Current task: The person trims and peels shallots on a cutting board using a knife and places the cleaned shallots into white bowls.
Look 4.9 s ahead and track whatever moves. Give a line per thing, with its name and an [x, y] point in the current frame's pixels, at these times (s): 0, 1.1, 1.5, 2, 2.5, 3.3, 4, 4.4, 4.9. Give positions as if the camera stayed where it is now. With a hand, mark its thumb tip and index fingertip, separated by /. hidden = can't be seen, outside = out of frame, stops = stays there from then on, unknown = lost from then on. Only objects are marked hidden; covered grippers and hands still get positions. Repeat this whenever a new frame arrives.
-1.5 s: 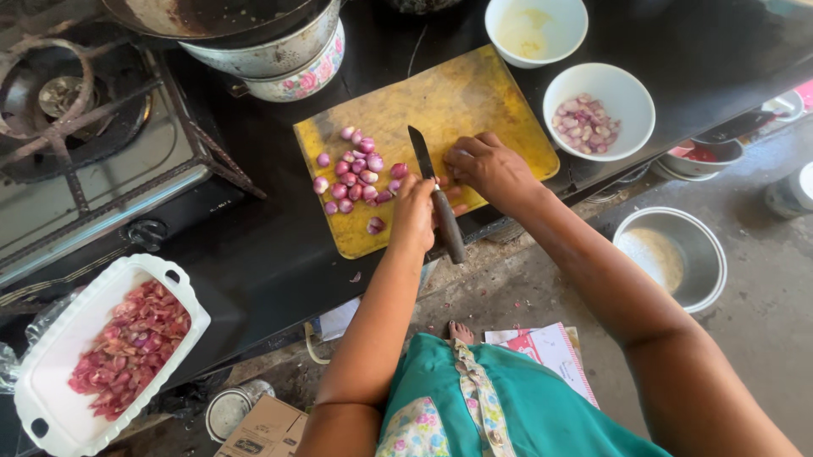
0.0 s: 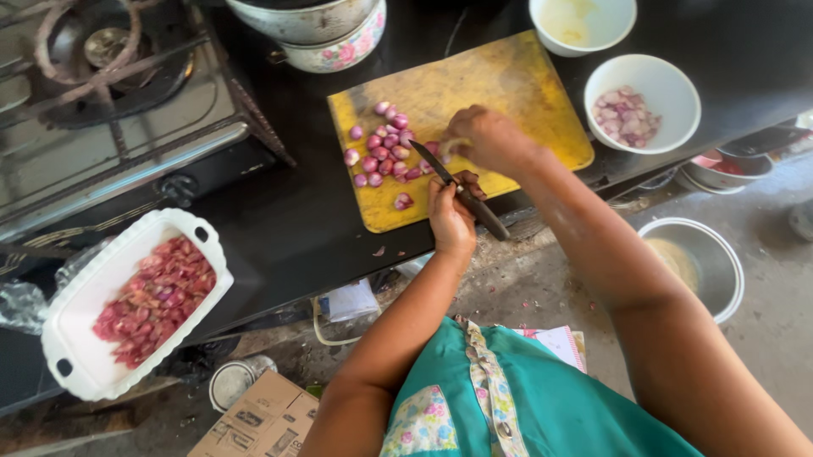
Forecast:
dark-handled kitchen knife: [457, 188] [464, 184] [467, 183] [468, 183] [467, 183] [464, 182] [463, 184] [463, 181] [475, 162]
handful of shallot slices: hidden [510, 149] [528, 148] [528, 154] [557, 133] hidden hidden hidden hidden
left hand: [451, 183]/[455, 178] [459, 177]/[460, 175] [462, 177]/[463, 175] [463, 175]/[464, 174] [462, 174]/[463, 173] [458, 176]/[462, 173] [458, 177]/[460, 176] [459, 171]/[457, 171] [436, 155]/[434, 141]
right hand: [451, 150]/[446, 135] [508, 156]/[507, 145] [524, 156]/[523, 143] [525, 166]/[522, 152] [542, 143]/[539, 136] [492, 162]/[481, 154] [539, 129]/[533, 122] [646, 87]/[633, 80] [483, 197]/[482, 179]

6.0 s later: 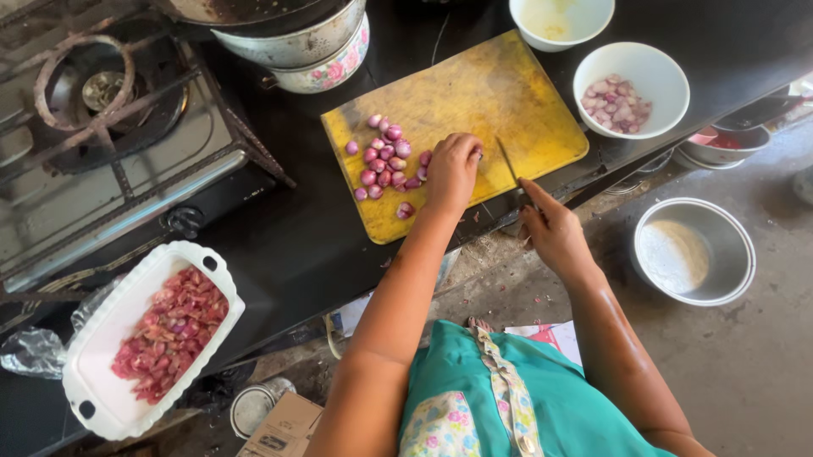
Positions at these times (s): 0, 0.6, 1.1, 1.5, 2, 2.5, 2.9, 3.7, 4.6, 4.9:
dark-handled kitchen knife: [520, 187] [509, 185] [507, 182] [519, 181] [508, 182] [513, 186] [511, 184] [512, 189] [513, 184] [505, 176]
right hand: [525, 210]/[523, 180] [517, 207]/[512, 178] [512, 191]/[504, 168] [530, 202]/[520, 178] [519, 198]/[511, 173] [523, 201]/[515, 179] [522, 201]/[513, 175] [524, 199]/[511, 180] [521, 195]/[512, 171] [513, 181]/[501, 161]

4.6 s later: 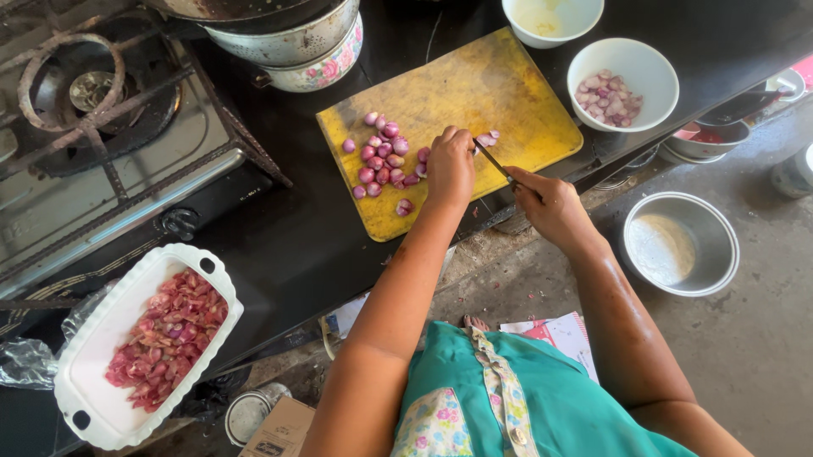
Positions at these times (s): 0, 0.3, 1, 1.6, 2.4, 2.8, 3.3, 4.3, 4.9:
dark-handled kitchen knife: [511, 180] [502, 172] [514, 179] [511, 179] [511, 181] [512, 181] [510, 178] [507, 178] [495, 171]
right hand: [519, 191]/[509, 167] [510, 177]/[498, 157] [524, 191]/[513, 167] [520, 188]/[508, 164] [520, 192]/[509, 168] [523, 192]/[510, 168] [519, 188]/[508, 164] [513, 185]/[502, 162] [505, 178]/[489, 157]

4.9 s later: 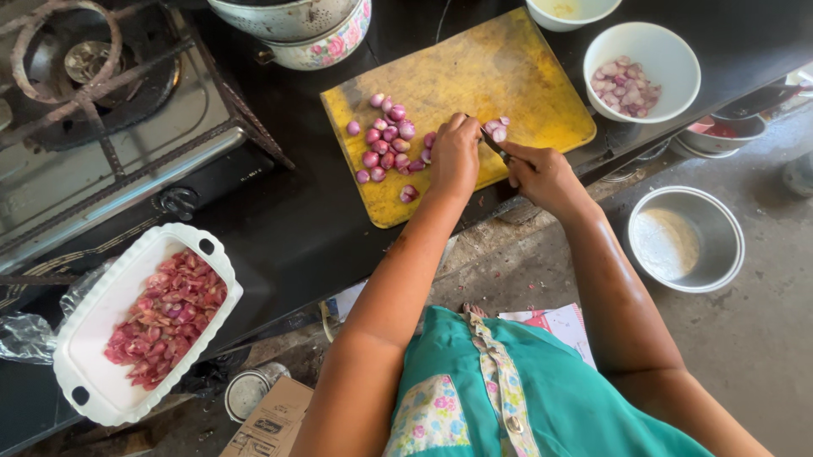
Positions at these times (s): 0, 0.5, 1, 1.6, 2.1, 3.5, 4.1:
dark-handled kitchen knife: [506, 157] [524, 165] [516, 172] [521, 167] stops
right hand: [515, 165]/[500, 143] [533, 177]/[523, 154] [524, 180]/[513, 162] [527, 178]/[523, 156] [528, 175]/[520, 152] [527, 175]/[516, 151] [533, 181]/[526, 158]

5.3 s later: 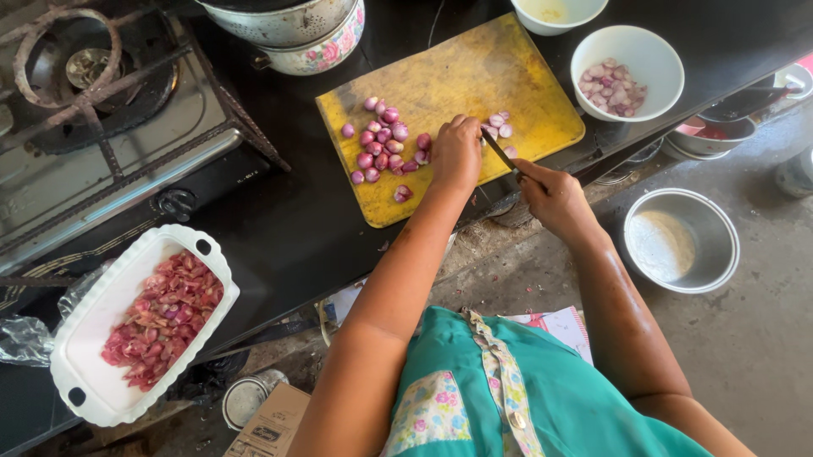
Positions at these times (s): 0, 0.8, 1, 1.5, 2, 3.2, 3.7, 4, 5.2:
dark-handled kitchen knife: [516, 171] [512, 176] [516, 171] [512, 171] [518, 165] [568, 157] [550, 147] [516, 173] [522, 166]
peeled purple shallot: [484, 136] [484, 135] [484, 134] [485, 134] [487, 129] [496, 125] stops
left hand: [473, 139]/[477, 136] [475, 137]/[476, 137] [473, 138]/[476, 140] [476, 140]/[479, 137] [477, 138]/[480, 125] [489, 145]/[476, 104] [457, 143]/[453, 123] [324, 162]/[314, 140] [420, 133]/[438, 123]
right hand: [527, 182]/[516, 162] [522, 187]/[515, 168] [524, 181]/[518, 161] [520, 180]/[510, 163] [527, 180]/[520, 156] [567, 180]/[570, 144] [551, 164]/[548, 132] [527, 188]/[519, 163] [538, 178]/[527, 160]

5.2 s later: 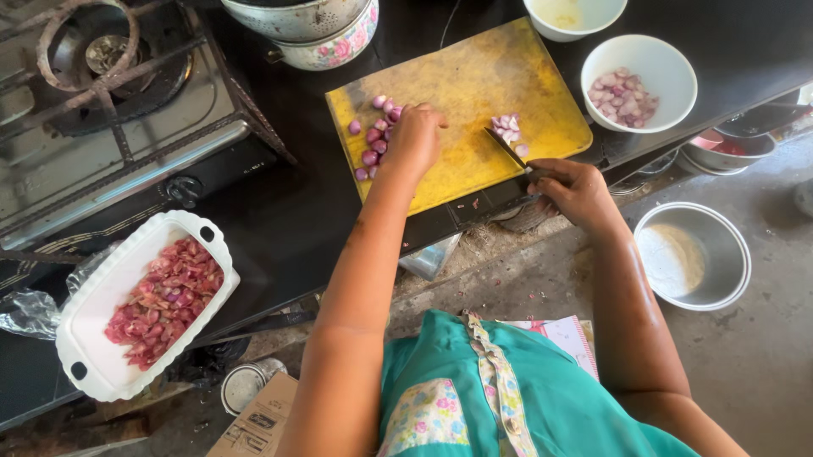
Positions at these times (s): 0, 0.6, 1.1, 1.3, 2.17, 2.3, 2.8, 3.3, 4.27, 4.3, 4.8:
dark-handled kitchen knife: [527, 169] [517, 173] [514, 172] [514, 172] [517, 181] [517, 182] [515, 187] [510, 180] [520, 184] [520, 185] [517, 192]
peeled reddish shallot: hidden [484, 129] [477, 138] [476, 138] [480, 148] [478, 150] [477, 150] [478, 155] stops
left hand: [429, 133]/[446, 123] [485, 130]/[482, 125] [471, 136]/[468, 133] [472, 144]/[480, 120] [478, 149]/[477, 146] [479, 151]/[475, 149] [477, 154]/[475, 152] [481, 159]/[479, 156] [479, 162]/[477, 159] stops
right hand: [542, 182]/[533, 163] [528, 187]/[521, 168] [527, 188]/[520, 167] [524, 188]/[519, 167] [524, 196]/[518, 171] [524, 199]/[518, 172] [525, 207]/[517, 178] [519, 188]/[510, 166] [528, 198]/[519, 174] [527, 197]/[519, 172] [525, 205]/[515, 179]

